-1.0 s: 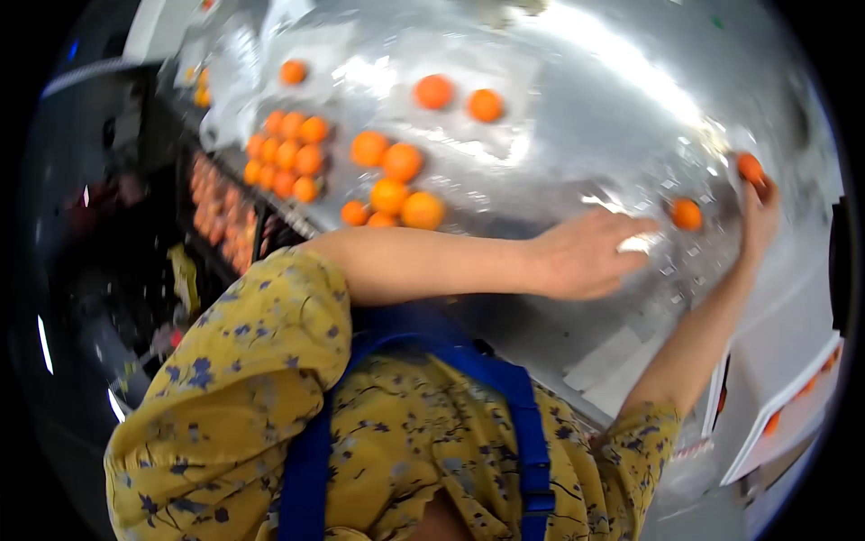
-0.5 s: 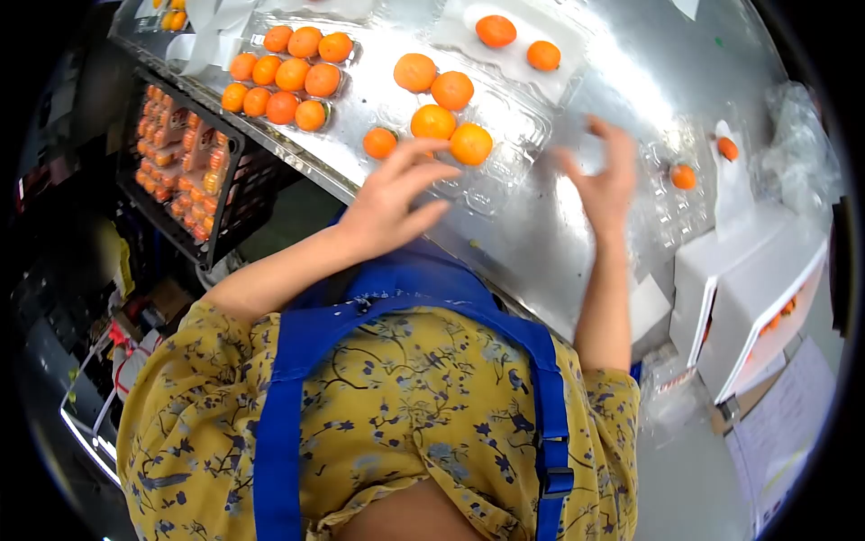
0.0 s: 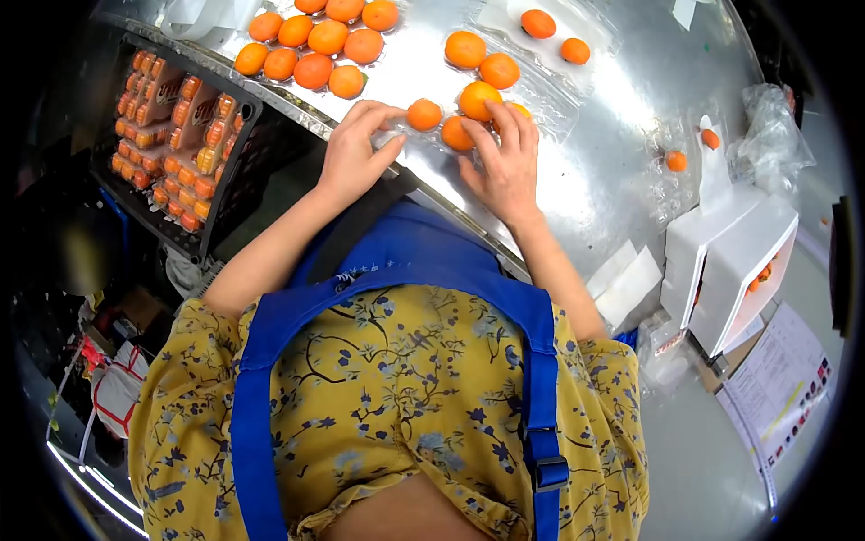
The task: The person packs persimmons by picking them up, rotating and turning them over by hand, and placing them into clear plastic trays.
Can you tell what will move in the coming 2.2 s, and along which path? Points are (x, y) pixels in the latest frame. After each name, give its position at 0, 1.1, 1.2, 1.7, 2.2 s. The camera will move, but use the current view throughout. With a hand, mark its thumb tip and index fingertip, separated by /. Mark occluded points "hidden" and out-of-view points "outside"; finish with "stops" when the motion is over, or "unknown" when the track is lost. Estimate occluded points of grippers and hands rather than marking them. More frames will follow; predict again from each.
round orange persimmon: (458, 133) (456, 135) (458, 137) (459, 117) (465, 98)
left hand: (399, 140)/(405, 115) (394, 140)/(400, 116) (395, 139)/(401, 114) (426, 116)/(455, 86) (452, 115)/(465, 65)
right hand: (467, 160)/(470, 125) (468, 142)/(450, 124) (470, 144)/(450, 121) (454, 141)/(478, 91) (460, 136)/(489, 78)

